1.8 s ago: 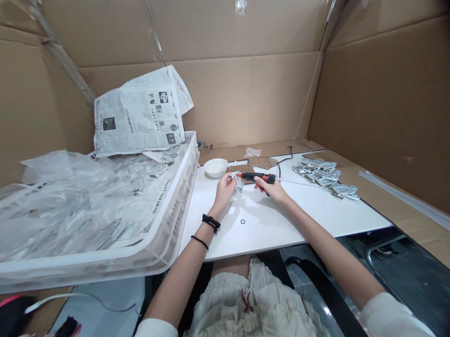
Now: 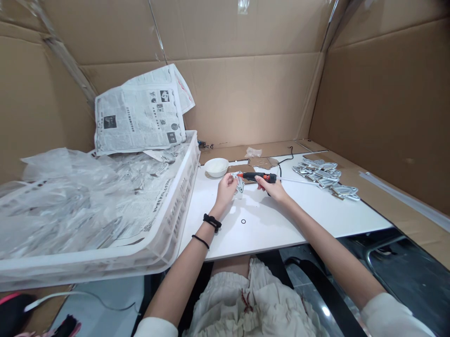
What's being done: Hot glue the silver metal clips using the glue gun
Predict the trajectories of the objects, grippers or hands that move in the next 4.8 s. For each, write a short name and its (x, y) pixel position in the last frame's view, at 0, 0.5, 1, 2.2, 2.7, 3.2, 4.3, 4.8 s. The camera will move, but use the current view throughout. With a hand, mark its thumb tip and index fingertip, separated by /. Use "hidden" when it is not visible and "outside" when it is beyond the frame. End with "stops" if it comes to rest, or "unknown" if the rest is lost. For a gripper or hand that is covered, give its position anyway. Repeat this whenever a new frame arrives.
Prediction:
black and orange glue gun: (258, 177) (268, 170) (315, 163) (270, 164) (289, 157) (281, 159) (274, 159) (290, 151)
silver metal clip: (239, 183) (239, 184) (230, 182) (255, 178) (265, 161) (261, 164) (255, 166) (266, 156)
left hand: (239, 179)/(239, 176) (239, 180)/(237, 179) (228, 176)/(223, 169) (246, 165)/(247, 160) (252, 172)/(263, 181) (241, 169)/(244, 179) (237, 166)/(237, 171) (237, 173)/(233, 184)
right hand: (254, 177)/(260, 189) (265, 170)/(263, 181) (305, 159)/(305, 164) (262, 170)/(263, 175) (278, 159)/(278, 164) (272, 161)/(271, 166) (265, 162)/(267, 168) (284, 153)/(280, 158)

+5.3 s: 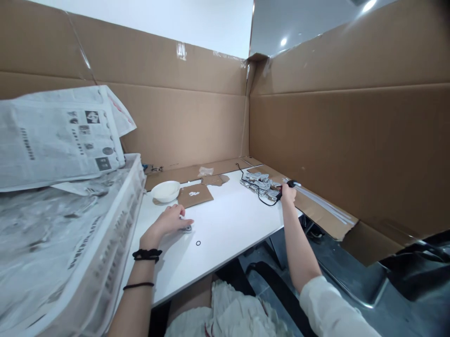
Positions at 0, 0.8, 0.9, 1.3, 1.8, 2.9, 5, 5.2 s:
black and orange glue gun: (289, 185) (232, 170) (204, 185) (202, 196) hidden (203, 198) hidden (211, 187)
silver metal clip: (186, 227) (186, 210) (183, 201) (176, 200) (181, 201) (182, 202) (178, 197) (191, 200)
left hand: (189, 217)/(182, 217) (190, 215)/(185, 210) (186, 203)/(181, 201) (180, 202)/(181, 199) (187, 202)/(184, 200) (187, 200)/(185, 200) (170, 196)/(162, 192) (186, 199)/(179, 192)
right hand: (283, 186)/(281, 187) (226, 174)/(227, 181) (198, 186)/(199, 197) (197, 198)/(200, 206) unknown

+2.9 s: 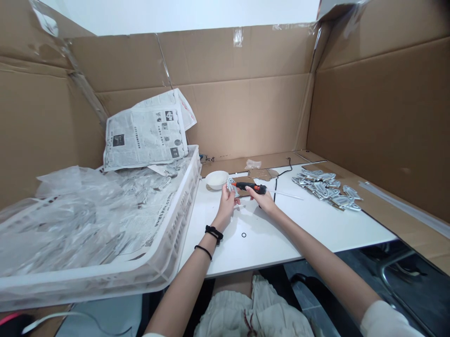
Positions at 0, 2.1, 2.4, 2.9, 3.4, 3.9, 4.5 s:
black and orange glue gun: (251, 187) hidden (261, 177) (258, 179) (283, 167) (277, 170) (270, 172)
silver metal clip: (231, 188) (229, 182) (241, 187) (248, 193) (265, 174) (261, 177) (256, 181)
left hand: (236, 187)/(234, 186) (221, 181)/(215, 176) (235, 186)/(229, 178) (244, 188)/(237, 178) (244, 189)/(262, 196) (234, 182)/(246, 182) (243, 188)/(245, 201)

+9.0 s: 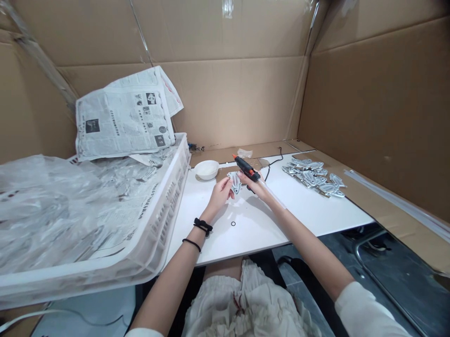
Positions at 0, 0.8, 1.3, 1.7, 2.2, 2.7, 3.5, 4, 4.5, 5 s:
black and orange glue gun: (247, 169) (244, 175) (241, 179) (242, 178) (242, 177) (242, 177) (242, 177) (259, 164) (255, 166) (251, 168)
silver metal clip: (235, 183) (225, 181) (226, 183) (226, 183) (226, 183) (226, 182) (226, 182) (232, 185) (231, 185) (230, 177)
left hand: (234, 179)/(233, 186) (223, 176)/(224, 179) (226, 179)/(224, 178) (226, 179)/(224, 178) (226, 179)/(225, 178) (227, 178)/(226, 177) (226, 179)/(225, 178) (232, 186)/(231, 175) (231, 185)/(229, 180) (228, 180)/(222, 169)
right hand: (239, 173)/(242, 177) (240, 174)/(244, 184) (238, 178)/(242, 187) (238, 176)/(243, 186) (238, 175)/(245, 187) (239, 175)/(246, 186) (239, 175)/(245, 185) (253, 163)/(252, 174) unknown

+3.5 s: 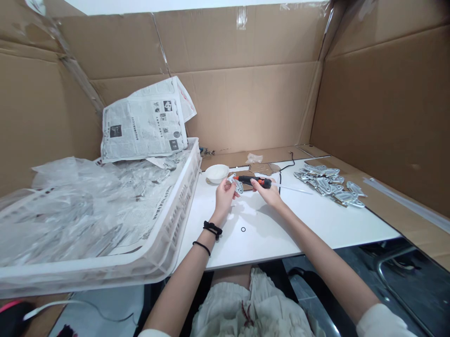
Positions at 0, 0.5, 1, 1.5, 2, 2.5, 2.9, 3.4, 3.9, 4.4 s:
black and orange glue gun: (253, 182) (271, 169) (267, 170) (262, 172) (262, 173) (276, 165) (272, 166) (271, 167) (268, 168) (310, 158)
silver metal clip: (237, 185) (243, 189) (242, 189) (241, 181) (244, 178) (258, 169) (254, 173) (252, 175) (250, 177) (290, 154)
left hand: (237, 183)/(236, 182) (243, 190)/(242, 179) (242, 189)/(240, 183) (239, 184)/(233, 173) (246, 184)/(242, 177) (222, 173)/(238, 172) (226, 173)/(242, 177) (228, 174)/(239, 194) (226, 173)/(239, 189) (239, 182)/(235, 197)
right hand: (250, 179)/(256, 190) (265, 168)/(263, 178) unknown

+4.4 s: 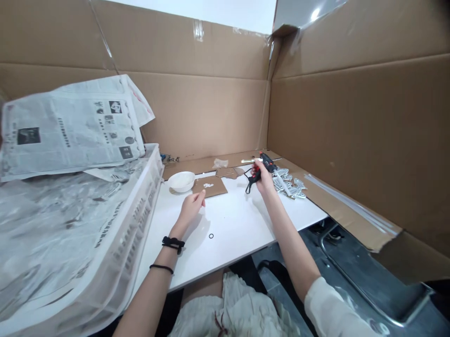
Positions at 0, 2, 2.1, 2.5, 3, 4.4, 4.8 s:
black and orange glue gun: (266, 164) (236, 179) (236, 179) (235, 179) (230, 179) (239, 181) (240, 180)
silver metal clip: hidden (15, 277) (73, 251) (201, 193) (219, 192) (222, 205) (222, 205)
small clear plastic bag: hidden (2, 290) (69, 258) (200, 196) (215, 193) hidden hidden
left hand: (205, 192)/(202, 207) (18, 281)/(21, 273) unknown
right hand: (255, 161)/(255, 163) (229, 182)/(229, 188) (229, 182)/(229, 187) (227, 181)/(227, 186) (223, 185)/(223, 185) (231, 185)/(231, 188) (231, 184)/(231, 187)

